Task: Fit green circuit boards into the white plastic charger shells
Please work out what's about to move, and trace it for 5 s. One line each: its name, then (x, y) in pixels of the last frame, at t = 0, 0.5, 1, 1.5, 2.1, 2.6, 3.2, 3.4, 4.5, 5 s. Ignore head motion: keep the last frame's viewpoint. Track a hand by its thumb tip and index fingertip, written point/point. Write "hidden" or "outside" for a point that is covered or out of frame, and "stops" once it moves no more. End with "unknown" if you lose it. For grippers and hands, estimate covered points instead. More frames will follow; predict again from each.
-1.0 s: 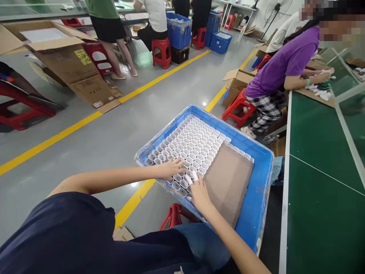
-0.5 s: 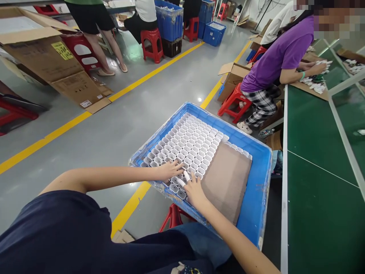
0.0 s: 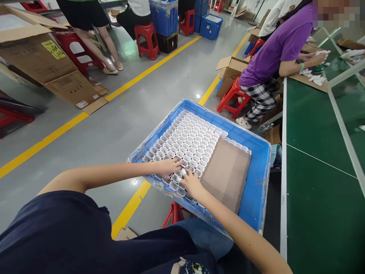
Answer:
bunch of white charger shells: (180, 175) (180, 174) (180, 172) (185, 169) (311, 234) outside outside stops
left hand: (168, 180)/(178, 171) (168, 178)/(179, 170) (167, 177)/(180, 168) (170, 171)/(184, 163) (280, 214)/(303, 220) outside (317, 241)/(326, 246) (220, 173)/(220, 173) (188, 178)/(187, 174) (169, 161)/(170, 159)
right hand: (185, 188)/(181, 183) (188, 191)/(183, 182) (190, 190)/(185, 180) (194, 186)/(188, 177) (317, 271)/(305, 246) outside outside (305, 251)/(296, 231) (198, 187)/(201, 186) (200, 183)/(201, 184)

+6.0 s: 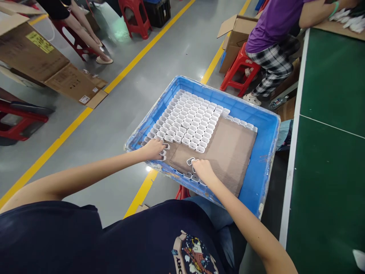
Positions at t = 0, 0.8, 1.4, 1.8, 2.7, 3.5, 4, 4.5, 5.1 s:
small bunch of white charger shells: (164, 149) (323, 215) outside hidden hidden hidden hidden hidden hidden
small bunch of white charger shells: (192, 162) outside outside hidden hidden hidden hidden hidden hidden
bunch of white charger shells: hidden hidden hidden (198, 131) (191, 134) (192, 134) (196, 132) (246, 151) (316, 253)
left hand: (162, 156)/(163, 150) (335, 221)/(334, 207) outside (212, 149)/(218, 148) (183, 140)/(196, 126) (190, 133)/(195, 128) (191, 130)/(198, 124) (224, 149)/(247, 140) (292, 223)/(332, 252)
right hand: (192, 170)/(193, 165) outside outside (320, 231)/(316, 214) (197, 141)/(198, 133) (196, 139)/(198, 133) (198, 137)/(200, 130) (244, 159)/(249, 148) (300, 257)/(328, 252)

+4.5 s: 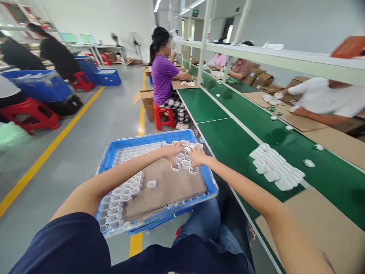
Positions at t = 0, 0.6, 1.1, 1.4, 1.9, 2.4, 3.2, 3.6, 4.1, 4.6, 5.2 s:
bunch of white charger shells: (185, 158) (249, 181) (251, 178) (252, 181) (257, 181) (257, 181) (257, 181) (257, 181) (257, 181) (257, 181) hidden
small bunch of white charger shells: hidden hidden hidden hidden hidden (137, 179) (136, 179) (137, 179) (206, 155) (237, 161) hidden
white charger shell: (152, 183) (152, 183) (152, 183) (152, 183) (152, 183) (152, 183) (148, 181) (160, 178) (244, 144) (243, 152) hidden
green circuit board with white cap: hidden hidden (335, 178) (338, 188) hidden hidden hidden (358, 252) (358, 252) (358, 252) hidden
left hand: (175, 167)/(184, 152) (233, 177)/(254, 174) (231, 173)/(254, 166) (231, 176)/(257, 171) (180, 160)/(181, 155) (143, 182)/(143, 175) (140, 181)/(139, 175) (139, 182)/(140, 175) (194, 161)/(205, 152) (231, 166)/(244, 161) (143, 179)/(147, 175)
right hand: (190, 164)/(189, 156) (250, 191)/(254, 176) (313, 180)/(316, 177) (329, 186)/(336, 187) unknown

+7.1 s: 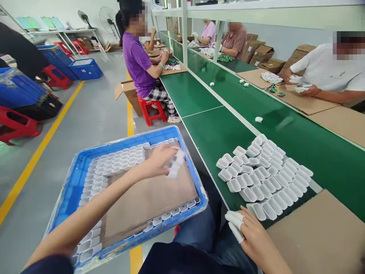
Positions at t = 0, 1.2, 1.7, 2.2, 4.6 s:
small bunch of white charger shells: (88, 247) (90, 245) (97, 243) (88, 245) hidden
left hand: (163, 170)/(174, 158) (88, 232)/(87, 229) (93, 246)/(92, 238) (84, 253)/(89, 234) (68, 250)/(80, 221)

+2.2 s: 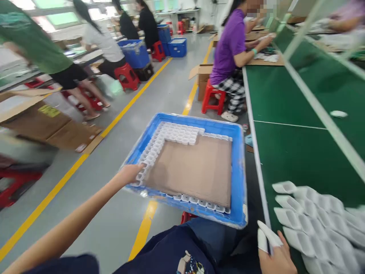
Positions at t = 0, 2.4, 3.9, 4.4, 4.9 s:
left hand: (139, 180)/(144, 170) (134, 172)/(143, 159) unknown
right hand: (257, 235)/(258, 229) (250, 232)/(248, 231) unknown

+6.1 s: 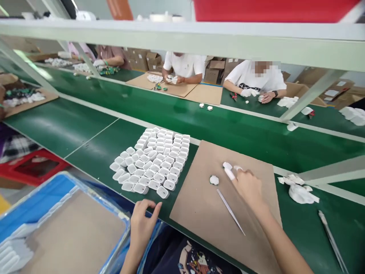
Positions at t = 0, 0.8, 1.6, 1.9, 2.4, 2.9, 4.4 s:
green circuit board with white cap: (227, 166) (227, 167) (258, 226) (259, 222) (233, 222) (231, 220) (230, 223)
white charger shell: (163, 193) (177, 202) (217, 210) (225, 208) (226, 214) (226, 214) (228, 221)
left hand: (160, 200)/(156, 207) (178, 205)/(175, 195) (234, 224)/(222, 208) (230, 223)/(231, 200) (225, 224)/(230, 199) (226, 225)/(231, 199) (234, 246)/(236, 211)
right hand: (232, 172)/(237, 175) (227, 170)/(229, 168) (258, 237)/(263, 215) (257, 234)/(263, 212) (228, 235)/(240, 209) (226, 233)/(237, 207) (239, 247)/(230, 225)

